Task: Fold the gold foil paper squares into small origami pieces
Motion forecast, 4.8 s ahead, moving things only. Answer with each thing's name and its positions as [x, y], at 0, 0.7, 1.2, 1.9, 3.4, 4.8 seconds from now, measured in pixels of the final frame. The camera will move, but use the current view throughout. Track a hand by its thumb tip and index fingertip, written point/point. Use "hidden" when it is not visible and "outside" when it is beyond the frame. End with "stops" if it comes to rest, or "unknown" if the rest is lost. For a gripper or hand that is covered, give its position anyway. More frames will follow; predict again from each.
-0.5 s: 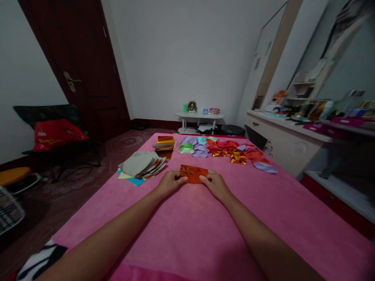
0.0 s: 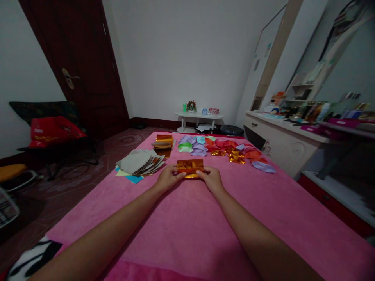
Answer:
gold foil paper sheet with gray backing: [190, 169] [193, 174] [193, 173] [193, 177] [193, 177] [196, 177]
left hand: [187, 173]/[186, 172] [189, 169]/[191, 169] [189, 170]/[189, 170] [186, 167]/[185, 162] [214, 203]/[215, 179] [192, 171]/[193, 170]
right hand: [197, 172]/[196, 172] [199, 169]/[196, 167] [202, 167]/[201, 168] [199, 169]/[201, 172] [203, 195]/[201, 179] [201, 173]/[201, 175]

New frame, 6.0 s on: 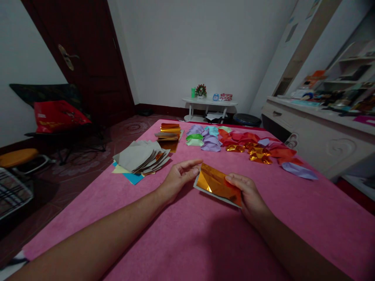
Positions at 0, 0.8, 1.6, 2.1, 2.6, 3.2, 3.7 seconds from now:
gold foil paper sheet with gray backing: [218, 186] [205, 179] [202, 173] [208, 170] [209, 178] [221, 167] [205, 175]
left hand: [200, 171]/[202, 162] [199, 169]/[195, 174] [196, 167]/[193, 171] [198, 169]/[199, 171] [198, 169]/[200, 174] [199, 171]/[202, 169] [201, 175]/[201, 168]
right hand: [225, 179]/[230, 185] [225, 175]/[223, 169] [214, 187]/[209, 184] [223, 179]/[225, 180] [242, 172]/[235, 170] [228, 173]/[229, 169] [223, 177]/[221, 173]

